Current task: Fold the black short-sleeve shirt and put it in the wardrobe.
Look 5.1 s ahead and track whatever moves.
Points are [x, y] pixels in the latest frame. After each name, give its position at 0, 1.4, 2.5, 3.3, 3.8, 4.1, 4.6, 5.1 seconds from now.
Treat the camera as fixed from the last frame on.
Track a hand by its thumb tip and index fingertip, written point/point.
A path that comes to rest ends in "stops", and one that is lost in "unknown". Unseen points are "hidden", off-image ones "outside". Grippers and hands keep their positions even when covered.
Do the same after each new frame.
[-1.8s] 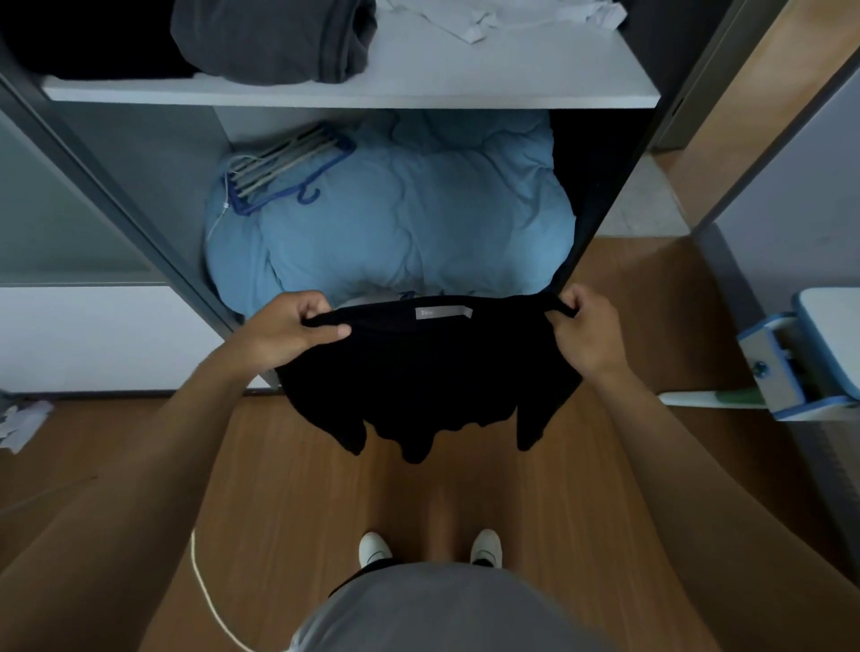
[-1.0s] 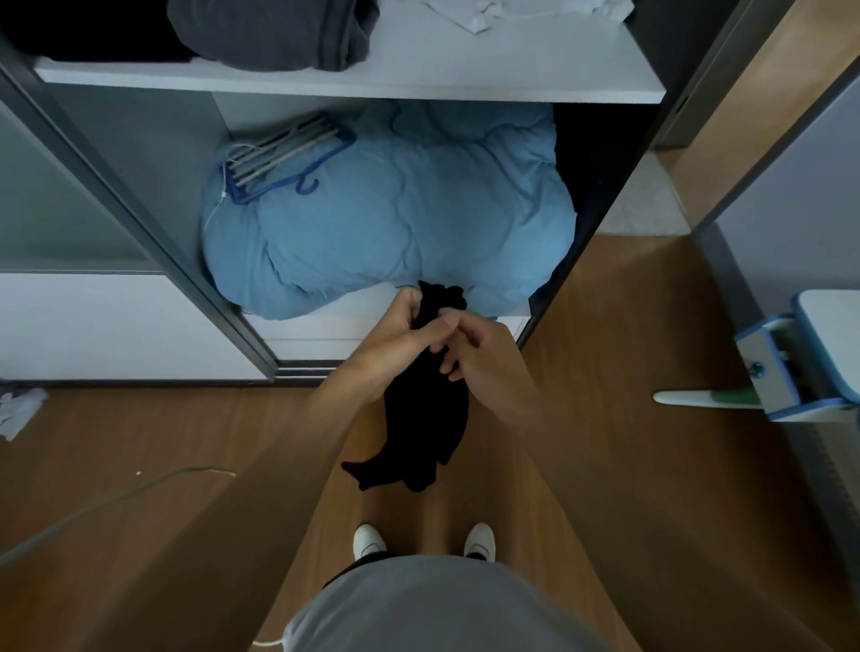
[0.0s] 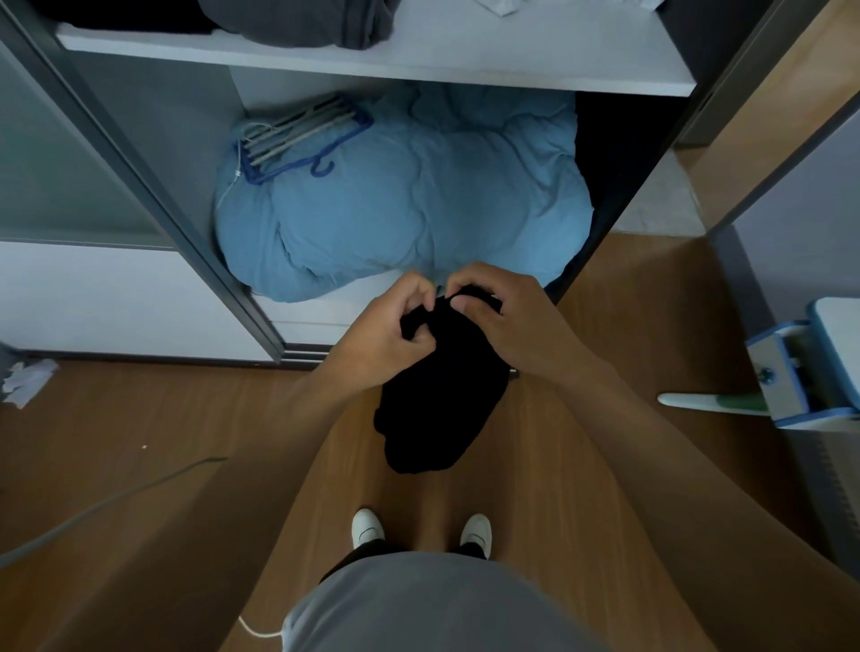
black short-sleeve shirt: [441, 390] [392, 398] [422, 405] [419, 413] [432, 421] [434, 403] [441, 404] [446, 370]
left hand: [421, 328]/[426, 312] [353, 328]/[385, 318] [323, 389]/[339, 389] [325, 338]/[326, 353] [396, 366]/[409, 366] unknown
right hand: [459, 296]/[448, 296] [393, 369]/[416, 360] [476, 365]/[471, 380] [428, 399]/[470, 399] [394, 368]/[450, 359] [397, 345]/[449, 334] [467, 271]/[488, 255] [493, 361]/[471, 368]

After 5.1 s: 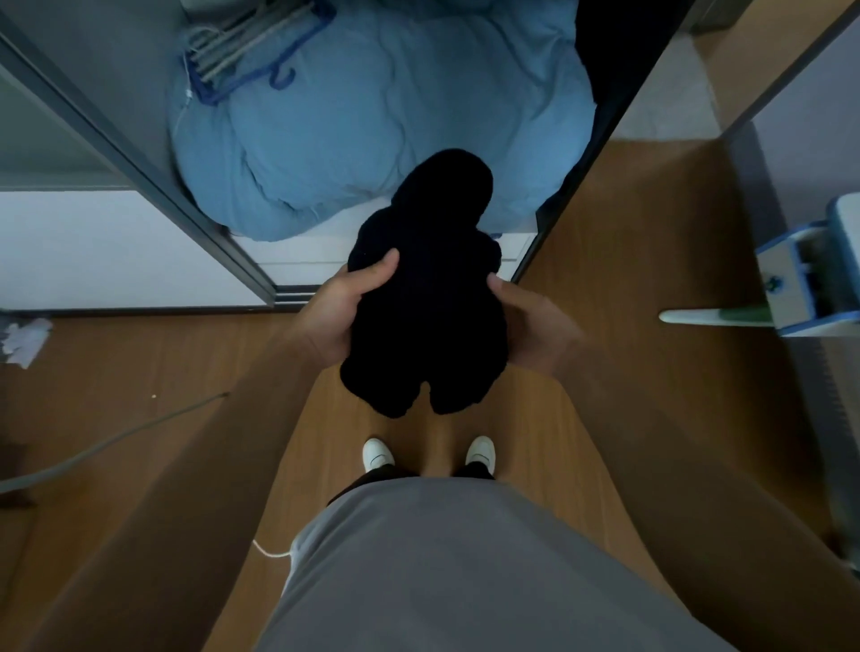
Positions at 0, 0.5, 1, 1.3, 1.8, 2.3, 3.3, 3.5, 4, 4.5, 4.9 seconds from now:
black short-sleeve shirt: [430, 296] [412, 320] [428, 348] [440, 325] [419, 307] [400, 318] [433, 277] [423, 267] [373, 282] [287, 163] outside
left hand: [400, 252]/[418, 256] [385, 246]/[408, 265] [364, 306]/[394, 313] [392, 274]/[406, 275] [352, 256]/[370, 255] [355, 259]/[383, 263] [384, 272]/[385, 251] [366, 256]/[395, 254] [331, 275]/[344, 241] [225, 183]/[218, 145] outside
right hand: [481, 283]/[459, 293] [448, 314]/[442, 285] [460, 275]/[447, 284] [481, 273]/[462, 278] [491, 281]/[487, 252] [444, 326]/[445, 275] [465, 241]/[443, 220] [459, 199]/[445, 202] [428, 265]/[419, 264] [371, 173]/[366, 157] outside

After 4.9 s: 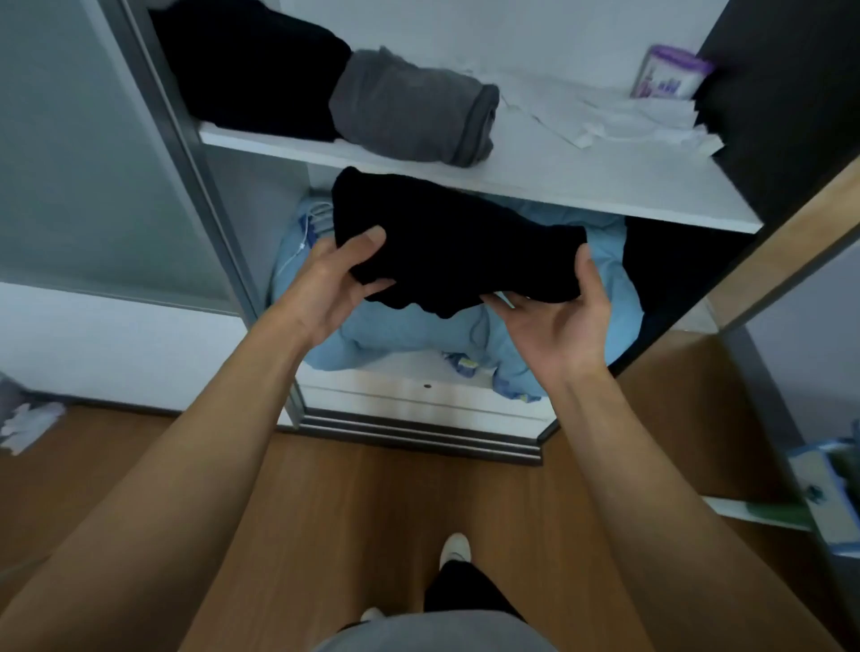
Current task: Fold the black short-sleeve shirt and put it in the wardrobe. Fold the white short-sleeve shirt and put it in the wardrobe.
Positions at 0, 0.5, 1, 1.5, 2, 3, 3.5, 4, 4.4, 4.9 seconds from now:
black short-sleeve shirt: [450, 245] outside [429, 51] [423, 82] [434, 87] [417, 71] stops
white short-sleeve shirt with black lettering: [605, 117] [605, 117] [605, 117] [605, 117] [605, 117] [598, 142] [620, 217] [528, 349] [513, 435] [534, 433]
left hand: [382, 238]/[397, 230] outside outside/[376, 3] [420, 50]/[414, 40] [428, 44]/[422, 35] [567, 129]/[555, 145] [592, 226]/[594, 214] [508, 265]/[511, 267] [532, 383]/[540, 373] [549, 392]/[550, 396]
right hand: [559, 249]/[524, 240] [524, 7]/outside [483, 26]/[483, 48] [444, 59]/[451, 58] [463, 71]/[464, 67] [580, 185]/[586, 194] [568, 162]/[566, 190] [573, 287]/[595, 280] [589, 325]/[603, 324] [615, 398]/[612, 401]

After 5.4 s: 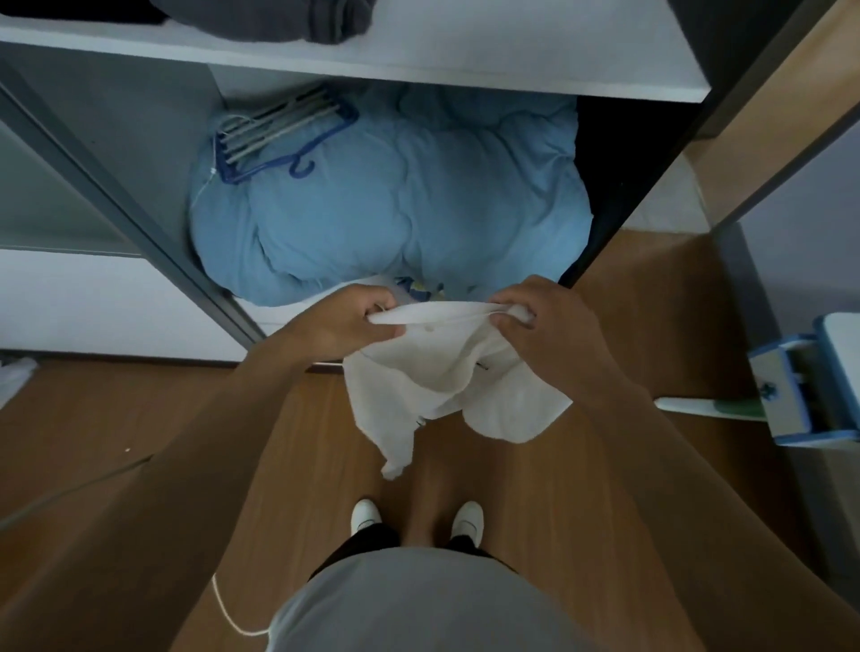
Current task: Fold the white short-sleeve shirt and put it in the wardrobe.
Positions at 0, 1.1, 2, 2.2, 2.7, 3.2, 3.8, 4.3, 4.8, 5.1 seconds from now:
white short-sleeve shirt with black lettering: [443, 370] [436, 379] [459, 370] [465, 377] [468, 389] [479, 391] [480, 393] [480, 391] [441, 420] [431, 411]
left hand: [405, 330]/[400, 323] [350, 291]/[354, 292] [387, 284]/[347, 319] [397, 343]/[391, 329] [389, 347]/[381, 340] [412, 339]/[385, 366] [491, 338]/[479, 351] [479, 334]/[485, 345] [478, 355]/[490, 356] [468, 351]/[478, 332]
right hand: [492, 310]/[486, 297] [491, 348]/[502, 355] [570, 297]/[575, 317] [582, 287]/[584, 304] [573, 335]/[565, 337] [570, 328]/[573, 361] [505, 336]/[496, 335] [483, 344]/[501, 320] [477, 354]/[487, 350] [476, 340]/[491, 340]

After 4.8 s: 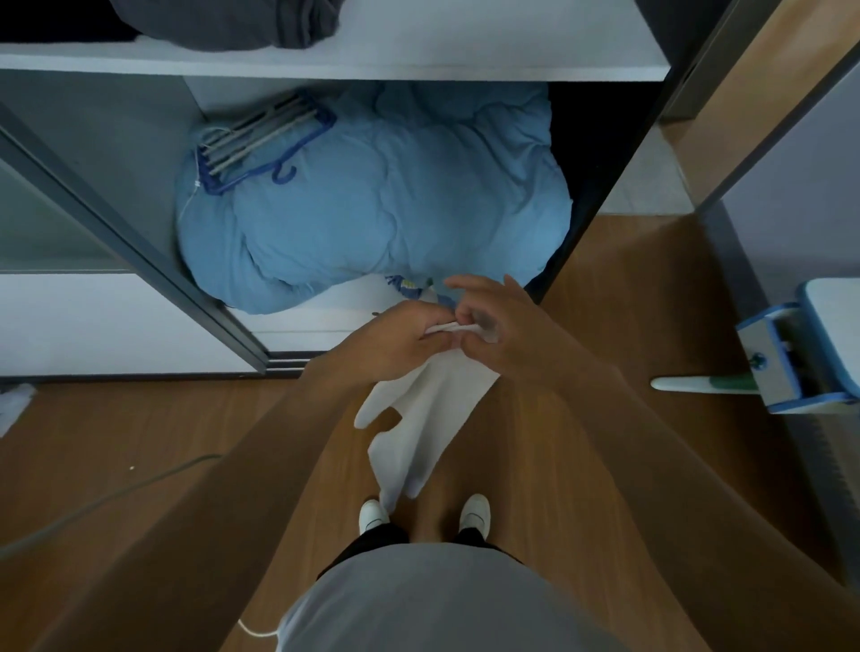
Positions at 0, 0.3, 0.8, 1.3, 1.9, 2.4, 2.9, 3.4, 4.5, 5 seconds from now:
white short-sleeve shirt with black lettering: [427, 397] [417, 387] [431, 359] [457, 370] [415, 368] [412, 354] [422, 378] [383, 363] [420, 370] [435, 339]
left hand: [462, 335]/[473, 336] [451, 332]/[458, 312] [403, 318]/[412, 319] [454, 354]/[425, 340] [347, 328]/[358, 323] [323, 329]/[333, 318] [321, 332]/[325, 345] [300, 320]/[309, 329] unknown
right hand: [460, 334]/[469, 330] [457, 320]/[472, 319] [459, 314]/[469, 308] [448, 281]/[442, 287] [455, 298]/[450, 310] [473, 303]/[440, 296] [436, 330]/[464, 344] [426, 328]/[439, 336] [393, 299]/[422, 312] [470, 221]/[453, 255]

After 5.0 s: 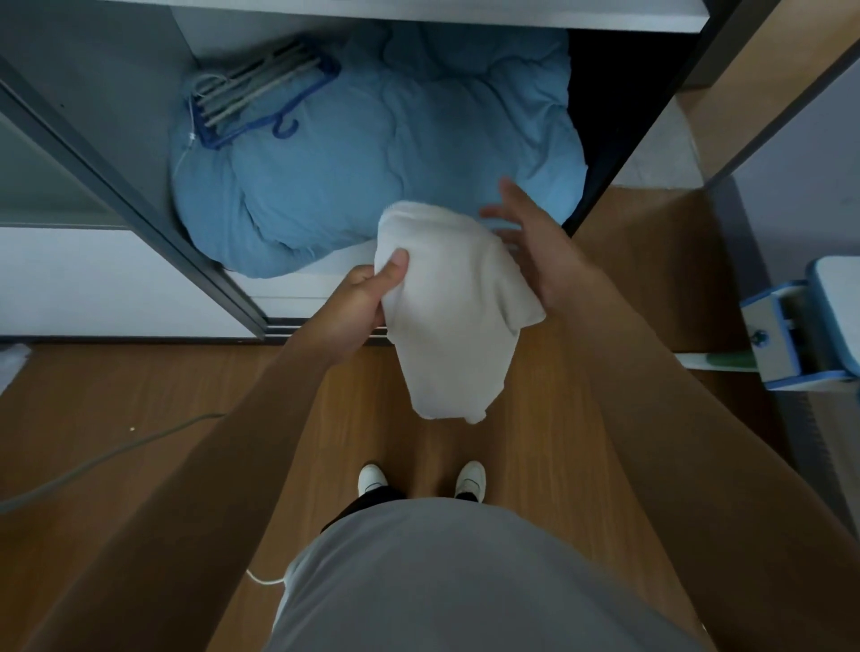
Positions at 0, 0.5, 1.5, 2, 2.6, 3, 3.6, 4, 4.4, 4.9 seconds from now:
white short-sleeve shirt with black lettering: [450, 302] [422, 287] [420, 339] [424, 304] [443, 309] [418, 312] [454, 348] [454, 312] [430, 295] [406, 333]
left hand: [408, 250]/[429, 273] [356, 207]/[375, 234] [366, 262]/[394, 282] [384, 247]/[412, 265] [395, 267]/[410, 259] [391, 269]/[401, 264] [362, 237]/[382, 241] [411, 293]/[410, 259] [386, 237]/[398, 248] [340, 242]/[364, 260]
right hand: [493, 177]/[471, 215] [470, 270]/[468, 273] [457, 270]/[458, 276] [449, 293]/[452, 276] [509, 257]/[505, 257] [469, 306]/[478, 254] [498, 296]/[475, 288] [500, 255]/[470, 258] [560, 220]/[502, 253] [457, 294]/[456, 298]

